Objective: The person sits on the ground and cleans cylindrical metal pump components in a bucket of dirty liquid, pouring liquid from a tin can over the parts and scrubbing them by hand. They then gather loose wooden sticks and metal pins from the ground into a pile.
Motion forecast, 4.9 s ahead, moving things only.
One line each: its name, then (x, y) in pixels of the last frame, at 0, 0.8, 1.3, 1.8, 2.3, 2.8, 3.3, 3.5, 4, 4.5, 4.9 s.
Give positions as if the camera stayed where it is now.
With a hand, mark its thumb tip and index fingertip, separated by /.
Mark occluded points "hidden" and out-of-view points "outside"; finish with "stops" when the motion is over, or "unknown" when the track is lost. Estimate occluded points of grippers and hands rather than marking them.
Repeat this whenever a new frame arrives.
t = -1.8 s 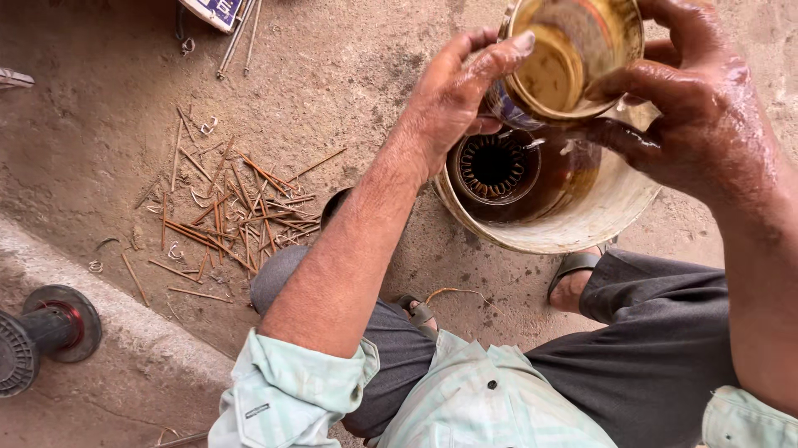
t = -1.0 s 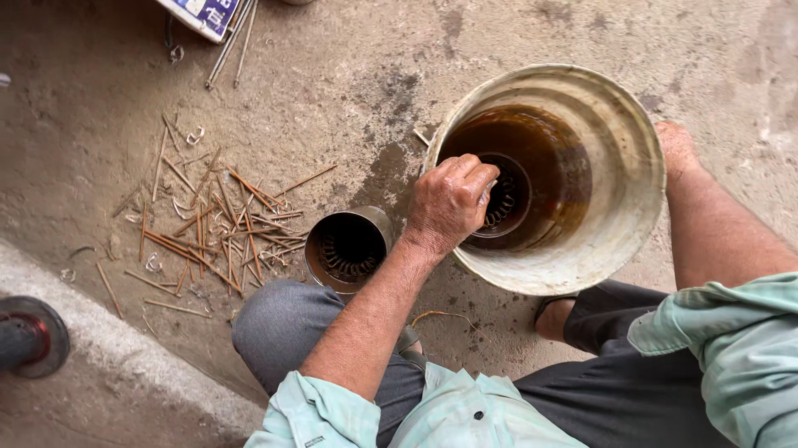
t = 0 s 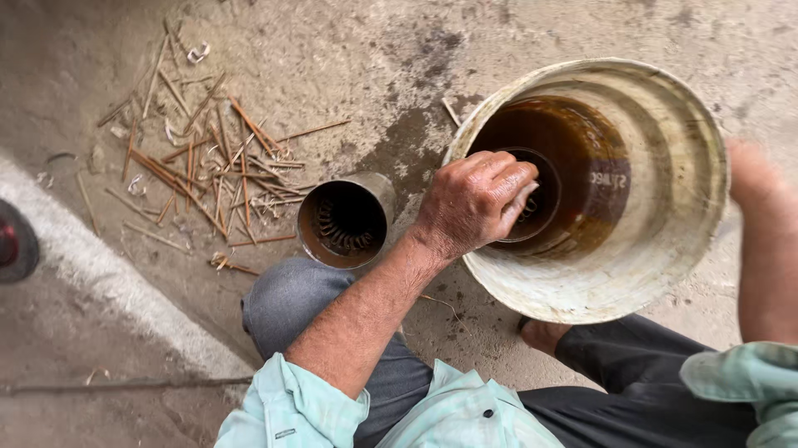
cylindrical metal pump stator: (529, 195) (531, 192) (560, 196) hidden hidden outside outside outside outside stops
cylindrical metal pump stator: (347, 220) (347, 220) (347, 220) (347, 220) (347, 220) (347, 220) (347, 220) (347, 220) (380, 227) (390, 204) (429, 24)
left hand: (529, 188)/(527, 175) (509, 165)/(510, 161) (521, 181)/(526, 178) (735, 219)/(715, 194) (706, 40)/(640, 57) outside outside outside (393, 271)/(410, 275) (410, 238)/(424, 255) (419, 71)/(423, 98)
right hand: (677, 159)/(694, 149) (507, 246)/(507, 239) (518, 264)/(510, 256) outside outside outside outside outside (401, 192)/(412, 158) (409, 171)/(423, 163) (483, 20)/(498, 17)

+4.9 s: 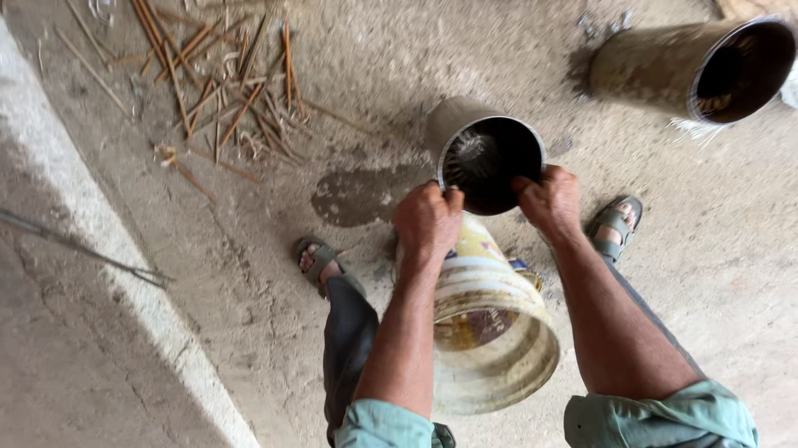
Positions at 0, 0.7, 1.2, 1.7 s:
cylindrical metal pump stator: (486, 156) (596, 71) (573, 98) hidden
left hand: (454, 187)/(441, 198) (408, 268)/(403, 262) (379, 277)/(375, 272) (328, 287)/(325, 284)
right hand: (517, 180)/(526, 182) (613, 100)/(620, 112) (492, 272)/(514, 278) (451, 275)/(466, 269)

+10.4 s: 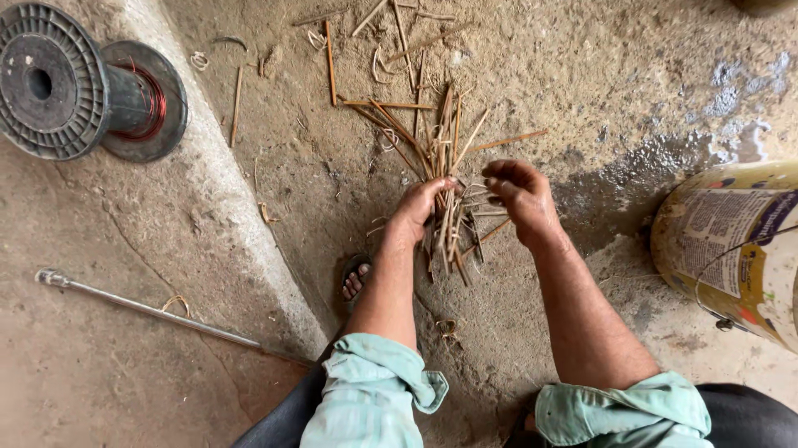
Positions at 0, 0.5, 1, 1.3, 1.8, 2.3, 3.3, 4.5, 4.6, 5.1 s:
bunch of thin wooden sticks: (446, 199) (466, 243) (503, 246) (527, 243) (512, 259) (510, 232) (538, 232) (515, 232) (514, 227) (555, 222)
left hand: (447, 182)/(448, 190) (471, 218)/(484, 218) (512, 225)/(524, 229) (537, 216)/(551, 221) (502, 213)/(516, 207) (511, 202)/(518, 196) (518, 194)/(535, 185) (501, 180)/(515, 157) (497, 192)/(514, 150) (603, 264)/(615, 209)
right hand: (493, 187)/(487, 170) (477, 177)/(484, 156) (518, 142)/(507, 154) (645, 105)/(620, 114) (542, 260)/(549, 243) (590, 260)/(583, 259) (533, 306)/(537, 239) (529, 305)/(515, 276) (525, 304)/(513, 270) (529, 288)/(527, 262)

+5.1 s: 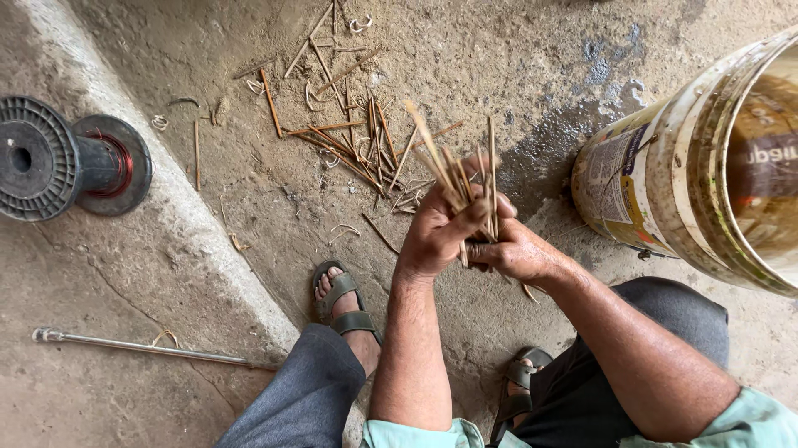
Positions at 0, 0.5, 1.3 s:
bunch of thin wooden sticks: (461, 193) (448, 182) (440, 234)
left hand: (482, 210)/(492, 169) (492, 200)/(478, 175) (439, 198)/(440, 203)
right hand: (463, 256)/(462, 237) (454, 252)/(451, 216) (516, 162)/(488, 181)

